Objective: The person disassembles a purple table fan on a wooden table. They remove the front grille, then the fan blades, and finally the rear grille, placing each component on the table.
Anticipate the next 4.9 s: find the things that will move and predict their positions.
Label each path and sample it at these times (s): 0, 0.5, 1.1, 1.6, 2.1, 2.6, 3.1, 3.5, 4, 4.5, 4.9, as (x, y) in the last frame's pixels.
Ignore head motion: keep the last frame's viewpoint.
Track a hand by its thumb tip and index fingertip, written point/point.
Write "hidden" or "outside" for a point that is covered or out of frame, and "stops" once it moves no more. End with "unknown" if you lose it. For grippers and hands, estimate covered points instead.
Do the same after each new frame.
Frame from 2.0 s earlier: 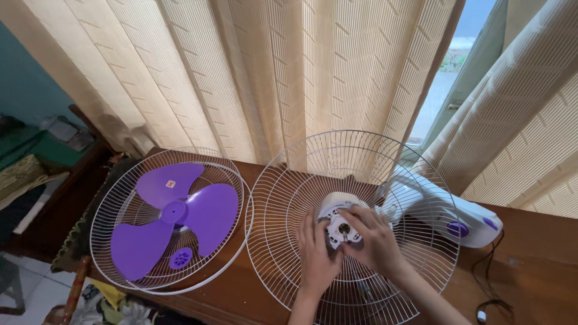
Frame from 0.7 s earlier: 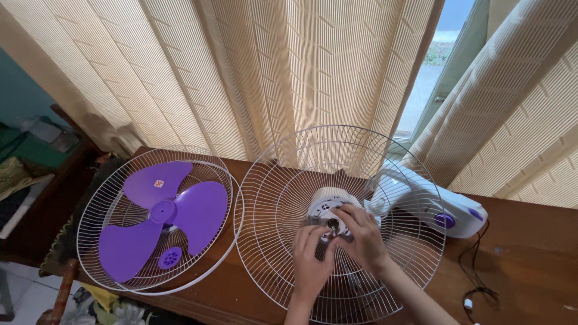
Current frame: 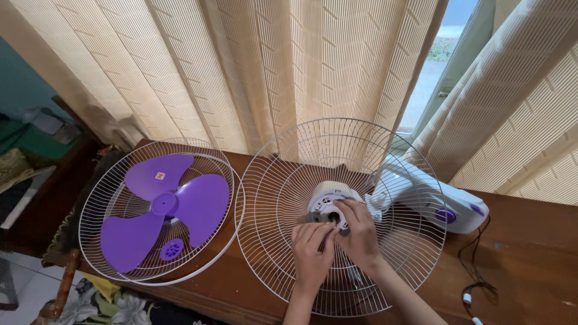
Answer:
left hand: (335, 231)/(333, 224) (336, 232)/(332, 224) (335, 233)/(331, 226) (337, 231)/(333, 225) (340, 233)/(335, 227) (331, 236)/(316, 219) (341, 241)/(334, 231) (337, 235)/(334, 227) (339, 236)/(335, 228) (338, 238)/(322, 225) (315, 239)/(295, 222)
right hand: (335, 229)/(337, 201) (324, 232)/(339, 200) (335, 233)/(333, 206) (336, 226)/(342, 206) (338, 235)/(345, 201) (329, 234)/(337, 207) (331, 228)/(340, 205) (333, 231)/(332, 207) (337, 230)/(339, 206) (327, 235)/(347, 204) (329, 236)/(330, 208)

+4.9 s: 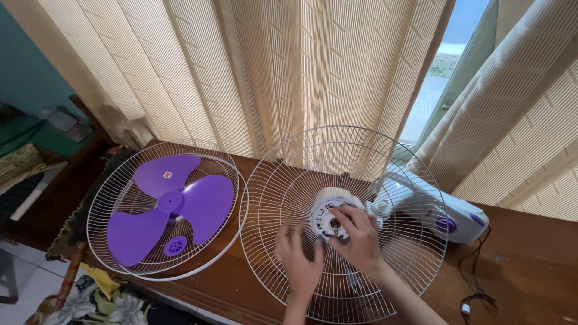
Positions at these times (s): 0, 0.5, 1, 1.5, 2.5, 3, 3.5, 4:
left hand: (317, 240)/(298, 223) (255, 237)/(245, 227) (265, 239)/(258, 234) (264, 241)/(260, 237) (341, 250)/(311, 213) (340, 240)/(336, 229) stops
right hand: (330, 237)/(332, 209) (330, 237)/(335, 211) (327, 235)/(342, 210) (338, 237)/(331, 212) (330, 233)/(343, 206) (341, 240)/(332, 211) (338, 236)/(342, 209) (343, 233)/(342, 209)

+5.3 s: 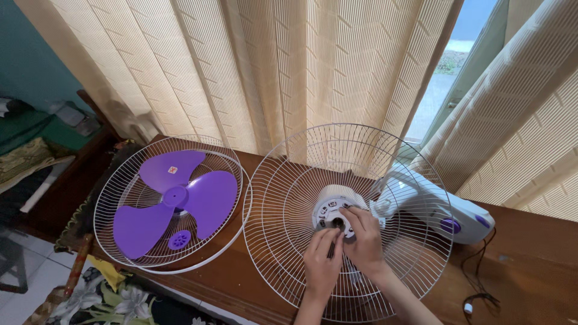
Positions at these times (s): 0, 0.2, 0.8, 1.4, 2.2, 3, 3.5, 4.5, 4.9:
white plastic grille lock nut: (339, 223) (338, 224) (338, 225) (338, 224) (337, 242) (335, 252) (334, 260) (257, 249) (212, 222)
white wire rear fan grille: (339, 218) (339, 218) (339, 218) (339, 218) (339, 218) (339, 218) (339, 218) (315, 259) (333, 253)
left hand: (341, 236)/(337, 230) (341, 237)/(336, 230) (335, 244)/(321, 222) (338, 243)/(326, 227) (331, 259)/(332, 251) (330, 262)/(324, 255) (332, 267)/(321, 259) (252, 252)/(247, 247) (209, 223)/(203, 223)
right hand: (342, 233)/(343, 209) (341, 235)/(337, 211) (335, 237)/(342, 212) (330, 236)/(339, 209) (335, 256)/(333, 227) (333, 261)/(331, 237) (332, 269)/(331, 248) (379, 222)/(386, 202) (405, 203)/(413, 189)

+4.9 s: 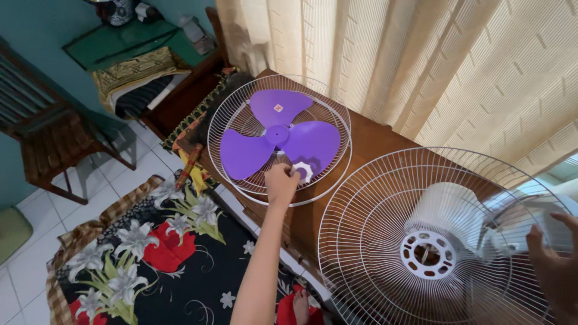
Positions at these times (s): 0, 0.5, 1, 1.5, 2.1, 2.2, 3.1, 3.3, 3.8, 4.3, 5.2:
white wire rear fan grille: (427, 254) (431, 249) (430, 256) (426, 239) (314, 143) (294, 133) (278, 132) (278, 133) (272, 140) stops
white and purple fan body with motor: (528, 212) (528, 212) (528, 212) (528, 212) (528, 212) (528, 212) (528, 212) (528, 212) (528, 212) (528, 243) (528, 244)
left hand: (297, 172)/(292, 170) (310, 171)/(300, 166) (317, 250)/(318, 241) (303, 235)/(305, 225) (214, 163)/(218, 155) (204, 152)/(207, 145) (212, 152)/(210, 150) (215, 151)/(204, 146) (286, 148)/(278, 128) (415, 271)/(424, 250) (425, 253)/(437, 245)
right hand: (532, 234)/(550, 223) (519, 235)/(530, 235) (551, 317)/(566, 296) (562, 289)/(557, 273) (435, 141)/(428, 131) (404, 123)/(400, 119) (350, 115)/(355, 113) (350, 119)/(356, 114) (367, 170)/(377, 142) (550, 281)/(561, 235) (514, 244)/(511, 232)

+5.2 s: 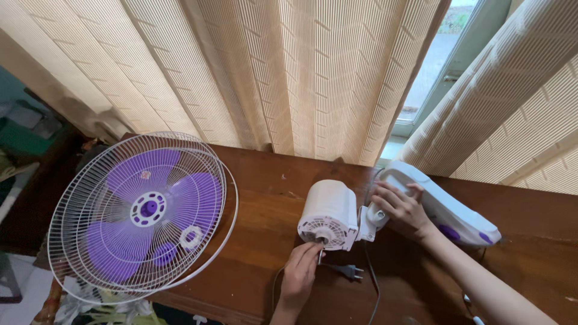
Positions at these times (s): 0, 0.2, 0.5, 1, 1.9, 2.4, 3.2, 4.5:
white wire rear fan grille: (148, 209) (148, 209) (148, 209) (148, 209) (148, 209) (148, 209) (148, 209) (159, 203)
white and purple fan body with motor: (397, 197) (403, 196) (407, 190) (406, 182) (423, 196) (423, 199) (425, 197) (348, 186)
left hand: (315, 255)/(319, 244) (315, 235)/(320, 224) (326, 191)/(328, 181) (335, 204)/(305, 160) (354, 207)/(330, 171) (356, 214)/(337, 174) (343, 225)/(314, 187) (99, 257)/(73, 266)
right hand: (381, 207)/(374, 199) (377, 211)/(378, 196) (381, 206)/(382, 181) (379, 193)/(378, 170) (396, 204)/(398, 187) (398, 214)/(390, 179) (388, 223)/(377, 161) (212, 180)/(222, 150)

